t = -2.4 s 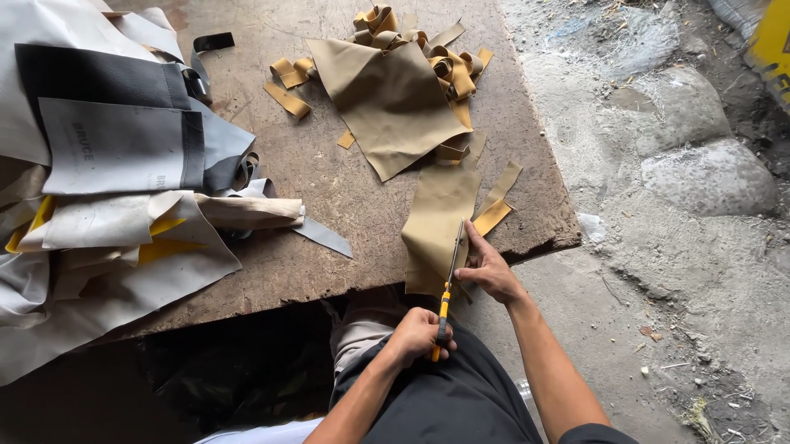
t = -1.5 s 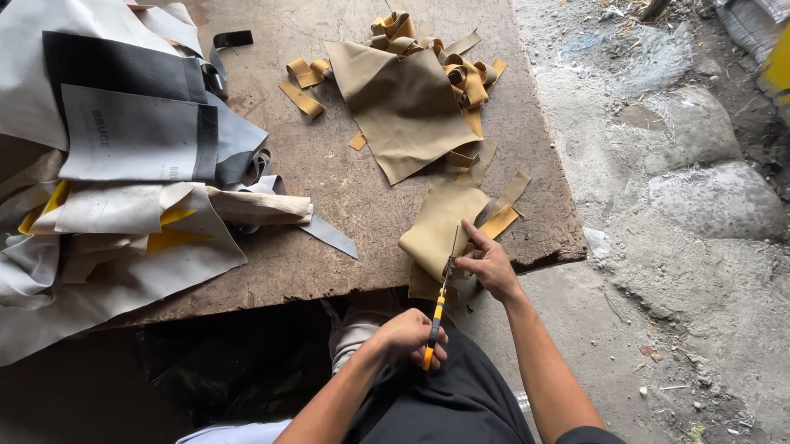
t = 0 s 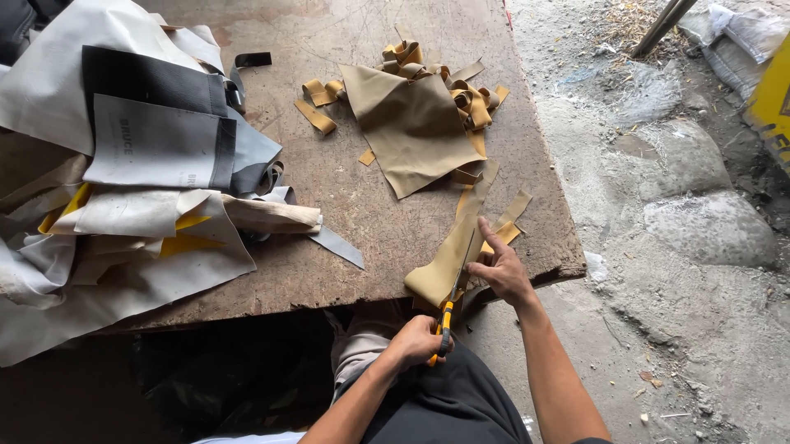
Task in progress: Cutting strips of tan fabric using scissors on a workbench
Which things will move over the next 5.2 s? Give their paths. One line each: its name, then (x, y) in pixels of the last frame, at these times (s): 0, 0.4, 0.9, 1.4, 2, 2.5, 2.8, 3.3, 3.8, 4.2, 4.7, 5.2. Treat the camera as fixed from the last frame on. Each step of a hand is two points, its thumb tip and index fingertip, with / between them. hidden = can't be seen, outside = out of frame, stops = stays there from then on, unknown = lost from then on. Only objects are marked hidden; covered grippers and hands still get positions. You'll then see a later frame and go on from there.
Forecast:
orange and black scissors: (449, 303) (447, 307) (446, 307) (439, 307) (444, 307) (419, 303) (420, 307) (430, 301) (432, 310) stops
narrow tan fabric piece with yellow back: (447, 264) (443, 268) (438, 274) (426, 276) (442, 236) (407, 176) (414, 194) (417, 211) (421, 220) (423, 239) (425, 230) (429, 242)
left hand: (450, 348)/(447, 343) (451, 352)/(447, 347) (446, 348)/(446, 348) (449, 342)/(444, 340) (444, 358)/(442, 360) (431, 350)/(431, 344) (426, 354)/(436, 349) (445, 343)/(446, 345) (446, 353)/(446, 358) (448, 350)/(451, 352) (450, 360)/(450, 361) (449, 352)/(450, 354)
right hand: (466, 268)/(480, 218) (460, 273)/(478, 220) (444, 272)/(469, 227) (426, 276)/(433, 264) (463, 198)/(473, 177) (426, 207)/(421, 199) (426, 228)/(426, 218) (443, 258)/(433, 231) (432, 280)/(433, 240) (437, 303)/(438, 245) (439, 260)/(443, 224) (441, 288)/(443, 238)

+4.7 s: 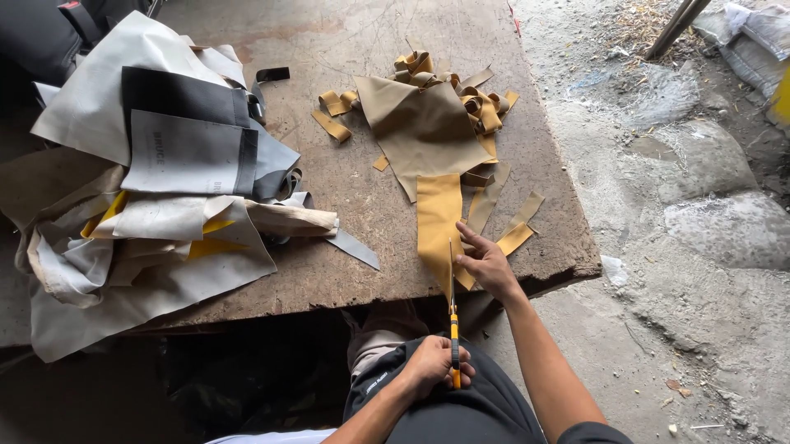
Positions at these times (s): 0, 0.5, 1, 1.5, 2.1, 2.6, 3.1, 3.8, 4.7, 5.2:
narrow tan fabric piece with yellow back: (439, 231) (443, 243) (444, 250) (446, 259) (449, 262) (445, 259) (450, 271) (446, 279) (465, 207) (469, 217)
left hand: (466, 358)/(466, 359) (465, 350)/(466, 352) (465, 344)/(463, 347) (467, 355)/(465, 358) (465, 358)/(465, 359) (460, 350)/(461, 349) (465, 352)/(459, 348) (455, 343)/(454, 344) (469, 353)/(465, 347) (468, 355)/(465, 354)
right hand: (454, 259)/(457, 224) (457, 287)/(458, 238) (456, 277)/(460, 236) (461, 265)/(468, 230) (465, 268)/(472, 231) (457, 284)/(467, 240) (462, 284)/(474, 242) (445, 284)/(461, 254) (464, 223)/(466, 204) (473, 235)/(484, 208)

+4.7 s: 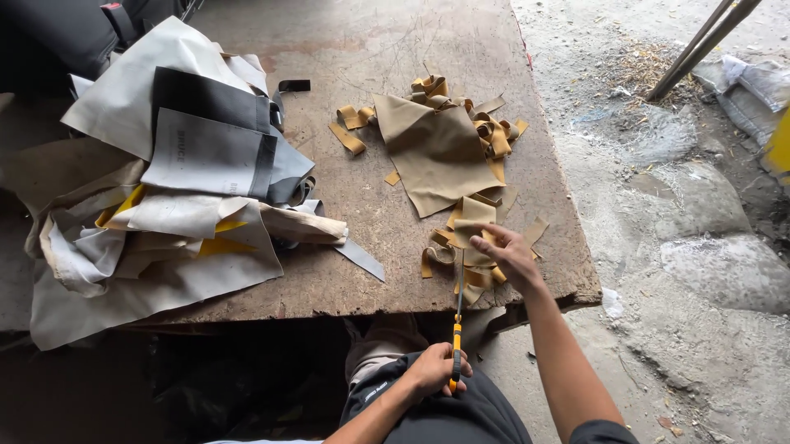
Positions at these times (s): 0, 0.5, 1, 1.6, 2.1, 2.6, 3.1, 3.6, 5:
orange and black scissors: (458, 321) (462, 325) (452, 316) (445, 320) (448, 322) (447, 320) (447, 320) (443, 317) (443, 314)
narrow tan fabric piece with yellow back: (474, 226) (477, 236) (466, 245) (451, 256) (453, 258) (454, 261) (448, 264) (443, 267) (443, 277)
left hand: (469, 370)/(465, 363) (468, 371)/(465, 371) (461, 359)/(458, 357) (456, 358)/(455, 363) (458, 367)/(457, 369) (457, 361)/(457, 366) (458, 362)/(458, 365) (456, 358)/(454, 360) (454, 356)/(453, 356)
right hand: (474, 241)/(475, 223) (480, 254)/(492, 228) (459, 279)/(475, 242) (446, 308)/(459, 260) (455, 279)/(459, 248) (454, 296)/(457, 250) (451, 302)/(460, 252) (448, 298)/(452, 250) (446, 298)/(454, 254)

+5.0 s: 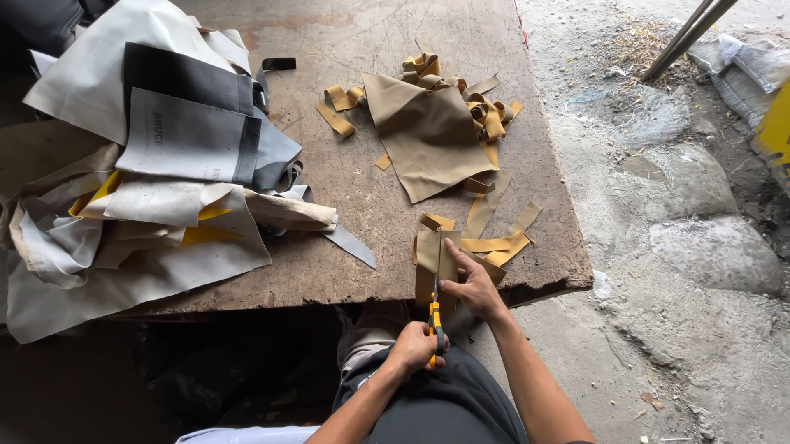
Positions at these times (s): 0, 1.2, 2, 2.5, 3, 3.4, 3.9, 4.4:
orange and black scissors: (434, 301) (445, 310) (433, 322) (300, 227) (293, 216) (301, 219) stops
narrow tan fabric piece with yellow back: (434, 264) (446, 271) (492, 272) (512, 255) hidden hidden hidden hidden
bunch of tan fabric strips: (496, 245) (496, 245) (496, 245) (496, 245) (483, 237) (515, 233) (528, 151) (406, 45)
left hand: (446, 343)/(444, 343) (447, 356)/(448, 355) (423, 366)/(420, 369) (308, 251)/(301, 257) (294, 247)/(289, 244) stops
right hand: (438, 285)/(446, 241) (438, 274)/(461, 244) (516, 253)/(522, 240) (540, 224)/(531, 220) (444, 244)/(481, 218) (499, 223)/(507, 212) (544, 127)/(538, 120) (405, 37)/outside

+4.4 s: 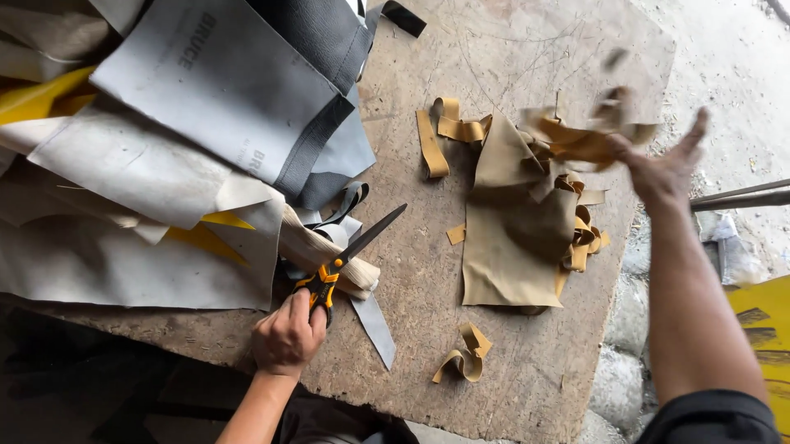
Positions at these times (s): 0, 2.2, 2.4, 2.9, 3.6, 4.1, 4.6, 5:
orange and black scissors: (336, 265) (343, 253) (340, 249) (337, 250) (339, 254) (333, 254) (328, 252) (326, 249)
wide notched tan fabric sheet: (516, 222) hidden (491, 287) (500, 321) (519, 325) (524, 345) (501, 338) (483, 338)
bunch of tan fabric strips: (590, 139) (544, 137) stops
curled tan fabric strip: (464, 355) hidden hidden hidden (501, 348) (707, 239) hidden hidden
left hand: (307, 303)/(307, 297) (316, 298)/(311, 298) (319, 295)/(311, 297) (320, 292)/(310, 288) (317, 298)/(311, 296) (313, 297)/(305, 295) (310, 296)/(301, 286) (315, 291)/(303, 283)

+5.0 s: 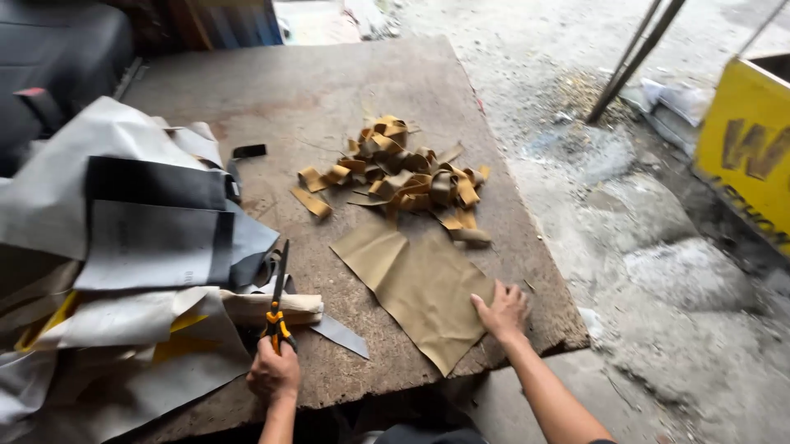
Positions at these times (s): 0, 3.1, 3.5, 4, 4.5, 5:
orange and black scissors: (275, 306) hidden (504, 423) (505, 425) (502, 423) (490, 405)
wide notched tan fabric sheet: (417, 290) (433, 320) (439, 321) stops
right hand: (472, 294)/(496, 281) (491, 378)/(484, 348) (496, 391)/(494, 358) (495, 390)/(495, 355) (496, 394)/(498, 353) (491, 400)/(499, 354)

